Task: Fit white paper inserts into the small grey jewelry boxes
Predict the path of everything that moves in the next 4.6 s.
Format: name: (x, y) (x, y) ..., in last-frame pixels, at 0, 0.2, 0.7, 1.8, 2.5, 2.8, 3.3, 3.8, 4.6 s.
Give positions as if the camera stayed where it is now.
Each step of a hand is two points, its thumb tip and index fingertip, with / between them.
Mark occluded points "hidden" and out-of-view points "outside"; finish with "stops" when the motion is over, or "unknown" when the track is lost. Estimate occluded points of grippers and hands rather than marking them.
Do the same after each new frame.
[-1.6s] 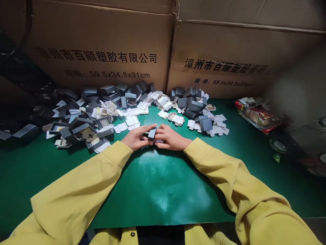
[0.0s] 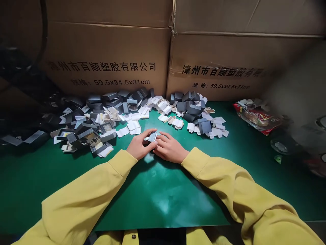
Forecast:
left hand: (156, 142)/(157, 131) (154, 138)/(155, 130) (148, 136)/(154, 128) (152, 135)/(154, 130) (154, 138)/(156, 129) (154, 137)/(156, 129) (153, 138)/(157, 132) (155, 142)/(158, 134) (150, 133)/(152, 130)
right hand: (153, 152)/(154, 150) (154, 152)/(152, 148) (153, 154)/(151, 146) (157, 148)/(152, 145) (157, 149)/(152, 146) (156, 149)/(151, 146) (156, 150)/(154, 142) (154, 156)/(155, 151) (156, 152)/(153, 145)

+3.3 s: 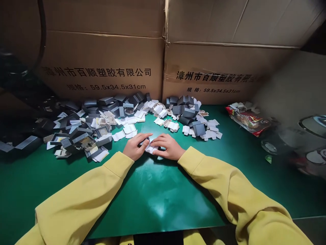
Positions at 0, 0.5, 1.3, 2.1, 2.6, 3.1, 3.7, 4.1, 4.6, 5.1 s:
small grey jewelry box: (146, 143) (148, 146) (144, 145) (144, 143) (144, 143) (145, 143) (145, 143) (144, 142) (148, 138) (154, 150)
white paper insert: (151, 148) (151, 147) (148, 145) (149, 146) (150, 143) (152, 141) (152, 140) (153, 139) (154, 138) hidden
left hand: (149, 141)/(153, 135) (151, 146)/(154, 137) (146, 137)/(148, 133) (147, 139)/(148, 133) (150, 146)/(153, 136) (151, 146)/(152, 136) (151, 146)/(152, 135) (151, 145)/(151, 133) (149, 144)/(144, 129) (155, 156)/(158, 143)
right hand: (152, 153)/(151, 146) (150, 159)/(151, 154) (152, 156)/(149, 148) (155, 150)/(152, 148) (151, 156)/(147, 153) (152, 156)/(148, 152) (152, 157)/(147, 152) (155, 151)/(149, 152) (167, 138)/(159, 135) (151, 151)/(154, 151)

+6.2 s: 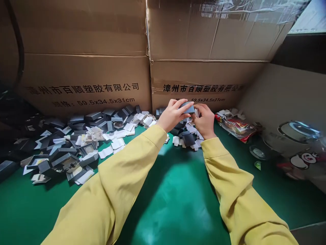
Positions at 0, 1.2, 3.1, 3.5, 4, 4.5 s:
small grey jewelry box: (187, 108) (177, 126) stops
small grey jewelry box: hidden hidden hidden (142, 151) (147, 152) (148, 155)
white paper insert: hidden hidden (150, 152) (154, 143) (154, 145) (148, 155)
left hand: (189, 115)/(192, 104) (121, 123)/(119, 123) unknown
right hand: (191, 111)/(190, 108) (146, 157)/(152, 159) (153, 147)/(157, 148) (156, 144)/(158, 143) (157, 146)/(155, 145) (150, 156)/(148, 157)

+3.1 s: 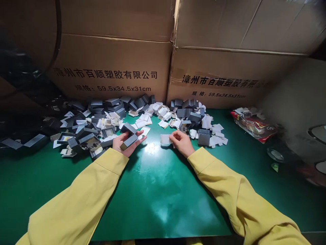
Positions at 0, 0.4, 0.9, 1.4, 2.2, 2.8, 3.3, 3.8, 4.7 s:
small grey jewelry box: hidden (157, 139) (162, 140) stops
white paper insert: (165, 140) (169, 132) (170, 134) (162, 143) (162, 144) (162, 144) (161, 147) stops
right hand: (169, 136)/(171, 138) (171, 133)/(173, 132) (173, 135)/(171, 134) (164, 144)/(162, 145) (167, 146)/(161, 148) (165, 141)/(163, 142) stops

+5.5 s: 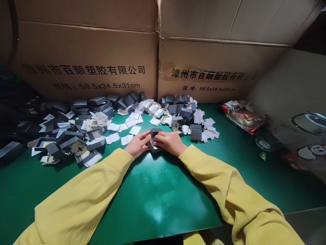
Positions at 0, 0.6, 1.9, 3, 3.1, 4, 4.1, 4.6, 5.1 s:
small grey jewelry box: (155, 140) (155, 141) (118, 147) (114, 149) (115, 150) (140, 135) (141, 135) (142, 136) (144, 136)
white paper insert: (154, 146) (154, 146) (117, 149) (112, 152) (114, 153) (140, 137) (140, 137) (141, 137) (144, 138)
white paper insert: hidden hidden hidden hidden (93, 126) (150, 130) (151, 129) (152, 127) (144, 132)
left hand: (152, 136)/(156, 130) (151, 137)/(155, 131) (114, 138)/(123, 133) (108, 139)/(123, 133) (109, 140)/(124, 133) (136, 130)/(139, 125) (136, 130)/(139, 125) (138, 132)/(141, 125) (141, 134)/(143, 126)
right hand: (153, 142)/(155, 139) (153, 143)/(153, 140) (126, 127)/(127, 129) (93, 127)/(93, 126) (96, 128)/(95, 126) (154, 131)/(153, 129) (153, 131)/(153, 124) (156, 128)/(154, 126) (151, 133)/(147, 133)

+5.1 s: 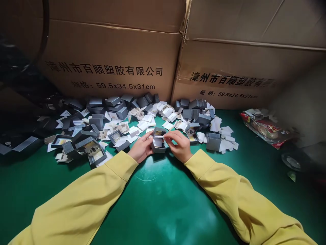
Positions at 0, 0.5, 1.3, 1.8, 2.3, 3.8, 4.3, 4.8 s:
small grey jewelry box: (159, 141) (160, 142) (161, 145) (159, 148) (136, 148) (153, 156) (158, 152) (159, 153)
white paper insert: (158, 143) (159, 144) (161, 147) (159, 153) (136, 151) (153, 160) (158, 156) hidden
white paper insert: hidden hidden hidden hidden (149, 132) (169, 147) (170, 144) (170, 144)
left hand: (156, 138)/(157, 129) (157, 138)/(158, 130) (159, 141)/(161, 132) (161, 143)/(162, 139) (135, 141)/(135, 137) (154, 148)/(156, 147) (161, 144)/(162, 143) unknown
right hand: (167, 139)/(163, 138) (166, 136)/(163, 136) (165, 136)/(165, 132) (162, 139)/(162, 137) (146, 128)/(145, 130) (172, 152)/(170, 143) (171, 150)/(168, 140) (168, 150)/(165, 139)

